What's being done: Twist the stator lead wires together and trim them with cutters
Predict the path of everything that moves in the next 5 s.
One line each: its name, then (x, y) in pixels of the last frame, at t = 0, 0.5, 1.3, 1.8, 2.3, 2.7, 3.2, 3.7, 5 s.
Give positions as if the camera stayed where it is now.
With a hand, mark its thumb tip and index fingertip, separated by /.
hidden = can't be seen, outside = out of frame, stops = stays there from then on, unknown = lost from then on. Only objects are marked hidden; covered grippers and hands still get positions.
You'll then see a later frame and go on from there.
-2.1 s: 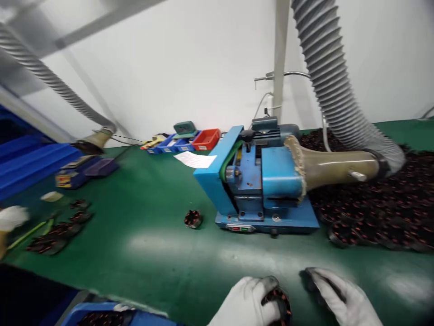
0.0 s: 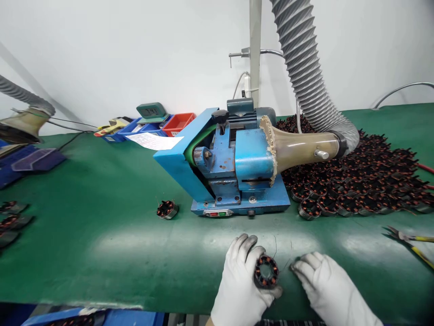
black stator with copper windings: (266, 273) (267, 278) (274, 275) (280, 274) (274, 270) (278, 272) (268, 279) (272, 287) (280, 302)
left hand: (268, 294)/(262, 253) (266, 289)/(265, 251) (271, 287)/(278, 248) (273, 283)/(286, 278) (273, 281)/(286, 282) (273, 280)/(288, 273) (275, 296)/(268, 256) (275, 306)/(280, 276) (290, 312)/(292, 287)
right hand: (304, 269)/(295, 274) (289, 271)/(275, 270) (293, 282)/(273, 266) (293, 260)/(298, 279) (313, 258)/(310, 265) (298, 273)/(285, 280) (302, 274)/(281, 275) (298, 279)/(292, 291) (302, 278)/(298, 290)

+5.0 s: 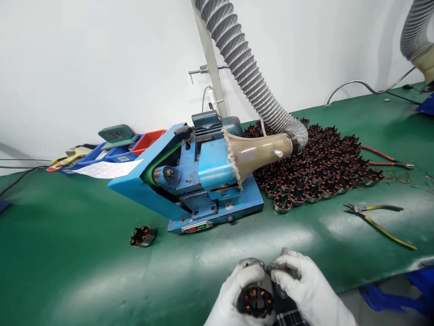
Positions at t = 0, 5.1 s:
black stator with copper windings: (143, 236) (170, 251)
left hand: (267, 305)/(266, 281) (171, 253)/(170, 251)

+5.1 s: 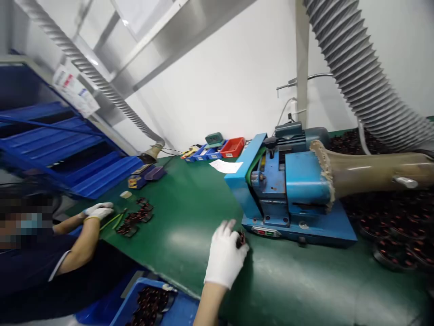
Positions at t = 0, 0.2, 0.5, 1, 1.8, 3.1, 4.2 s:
black stator with copper windings: (240, 240) (300, 286) (338, 309) (332, 312) (330, 314) (328, 311) (338, 321)
left hand: (244, 243)/(243, 241) (309, 324)/(299, 281) outside/(312, 275) outside/(331, 285) outside/(335, 295) outside/(328, 288) outside/(331, 271)

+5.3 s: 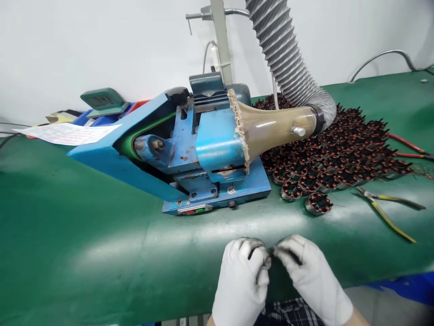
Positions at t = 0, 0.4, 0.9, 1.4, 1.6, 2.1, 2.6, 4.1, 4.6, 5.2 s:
black stator with copper windings: (262, 258) (263, 259) (252, 261) (261, 291) (259, 272) (260, 281) (263, 270) (276, 274) (278, 278) (266, 266)
yellow-handled wire cutters: (373, 199) (373, 199) (373, 199) (373, 199) (373, 199) (373, 199) (373, 199) hidden hidden (308, 283)
left hand: (260, 264)/(269, 262) (261, 262)/(270, 256) (257, 273)/(250, 242) (269, 299)/(264, 265) (268, 290)/(271, 269) (262, 292)/(264, 269) (253, 271)/(267, 254) (273, 282)/(285, 280) (274, 286)/(283, 281) (262, 266)/(275, 268)
right hand: (282, 245)/(280, 253) (281, 255)/(270, 259) (284, 255)/(265, 258) (281, 263)/(274, 271) (286, 263)/(274, 268) (283, 268)/(277, 278) (271, 250)/(275, 267) unknown

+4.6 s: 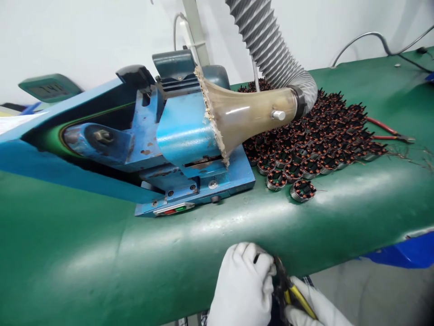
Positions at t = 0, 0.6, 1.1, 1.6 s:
black stator with copper windings: (264, 269) (253, 258) (245, 262) (262, 214)
yellow-handled wire cutters: hidden (296, 271) (433, 169) (380, 189)
left hand: (261, 277)/(270, 271) (248, 260)/(261, 259) (257, 257)/(260, 246) (260, 244)/(265, 213)

